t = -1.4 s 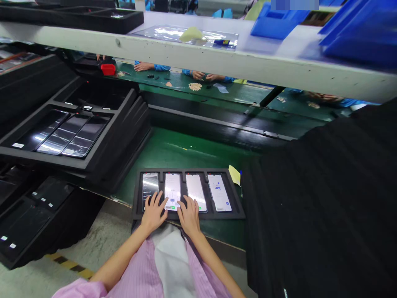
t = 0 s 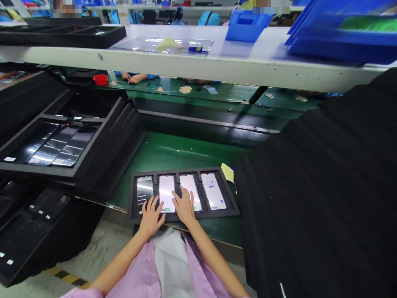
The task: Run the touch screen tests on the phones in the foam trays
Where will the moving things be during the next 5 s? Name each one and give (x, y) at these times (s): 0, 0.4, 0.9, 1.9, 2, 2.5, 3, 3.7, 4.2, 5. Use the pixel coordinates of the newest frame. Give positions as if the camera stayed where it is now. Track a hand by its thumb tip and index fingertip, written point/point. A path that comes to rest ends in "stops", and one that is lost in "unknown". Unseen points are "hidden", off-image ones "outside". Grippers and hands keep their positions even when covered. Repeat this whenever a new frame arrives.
left hand: (162, 213)/(163, 203) (163, 213)/(164, 205) (189, 217)/(190, 206) (188, 213)/(189, 200) (188, 212)/(189, 200) (189, 213)/(190, 200) (189, 214)/(190, 205) (186, 215)/(189, 203) (210, 223)/(212, 211) (208, 219)/(208, 209)
right hand: (175, 198)/(172, 193) (196, 202)/(193, 196) (204, 212)/(201, 205) (198, 208)/(197, 201) (196, 207)/(194, 200) (202, 209)/(200, 203) (202, 208)/(199, 203) (229, 212)/(234, 207) (224, 213)/(233, 205) (224, 216)/(233, 204)

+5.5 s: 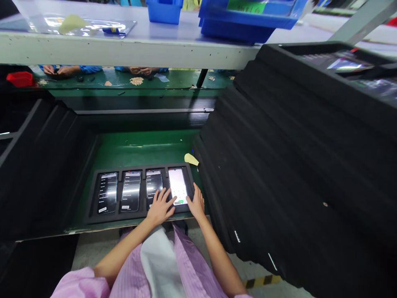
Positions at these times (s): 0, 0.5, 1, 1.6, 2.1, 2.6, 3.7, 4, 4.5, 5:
left hand: (174, 207)/(177, 198) (174, 208)/(176, 199) (174, 207)/(176, 195) (174, 207)/(177, 195) (175, 209)/(178, 198) (175, 210)/(177, 199) (119, 203)/(120, 196) (95, 209)/(97, 202) (93, 210)/(96, 202) (83, 216)/(81, 206)
right hand: (188, 197)/(193, 184) (187, 196)/(193, 184) (183, 193)/(195, 183) (188, 197)/(195, 183) (187, 196)/(195, 183) (188, 195)/(196, 183) (158, 201)/(155, 194) (139, 205)/(136, 197) (131, 207)/(130, 197) (132, 210)/(133, 198)

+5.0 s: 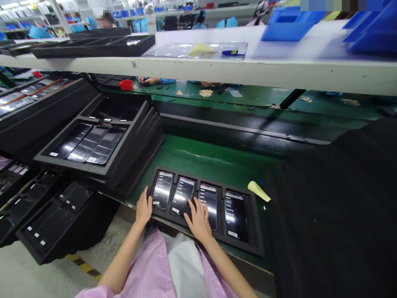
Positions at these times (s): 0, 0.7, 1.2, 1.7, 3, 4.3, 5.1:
left hand: (148, 198)/(147, 188) (156, 197)/(158, 190) (156, 196)/(156, 188) (156, 195)/(156, 188) (156, 197)/(158, 189) (156, 209)/(152, 194) (154, 209)/(150, 194)
right hand: (187, 214)/(189, 203) (189, 205)/(189, 197) (206, 206)/(207, 200) (232, 209)/(233, 205) (218, 209)/(220, 202) (252, 233)/(256, 226) (206, 227)/(202, 219)

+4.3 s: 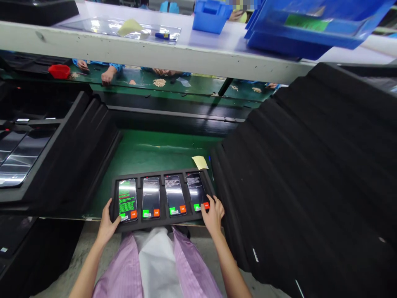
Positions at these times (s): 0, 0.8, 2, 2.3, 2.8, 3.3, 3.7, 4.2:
left hand: (119, 213)/(111, 199) (116, 214)/(110, 200) (115, 215)/(113, 200) (114, 215)/(111, 199) (112, 207)/(113, 196) (115, 203)/(117, 192) (113, 203)/(113, 192) (114, 214)/(111, 198)
right hand: (205, 204)/(207, 197) (168, 213)/(165, 207) (152, 208)/(150, 201) (153, 208)/(151, 200) (153, 204)/(153, 197) (153, 199)/(153, 193) (154, 199)/(154, 193) (153, 205)/(154, 197)

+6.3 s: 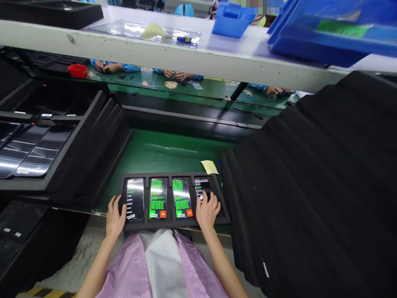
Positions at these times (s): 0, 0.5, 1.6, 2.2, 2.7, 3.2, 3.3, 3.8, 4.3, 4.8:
right hand: (200, 199)/(203, 193) (207, 218)/(207, 211) (156, 218)/(154, 209) (163, 203)/(161, 196) (181, 203)/(180, 196) (203, 202)/(204, 196) (206, 206)/(207, 199) (208, 219)/(204, 214) (166, 220)/(164, 212) (153, 217)/(149, 212)

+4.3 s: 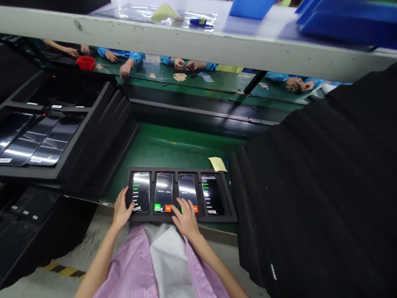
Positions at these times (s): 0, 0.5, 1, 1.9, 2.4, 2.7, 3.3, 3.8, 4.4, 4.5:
left hand: (131, 201)/(127, 187) (127, 200)/(124, 188) (129, 199)/(123, 187) (130, 197)/(121, 186) (127, 195)/(120, 187) (149, 197)/(140, 185) (162, 196)/(155, 180) stops
right hand: (171, 215)/(170, 206) (158, 211)/(155, 205) (166, 207)/(161, 204) (188, 209)/(185, 203) (212, 208)/(211, 203) (210, 206)/(215, 198) (199, 199)/(210, 190) stops

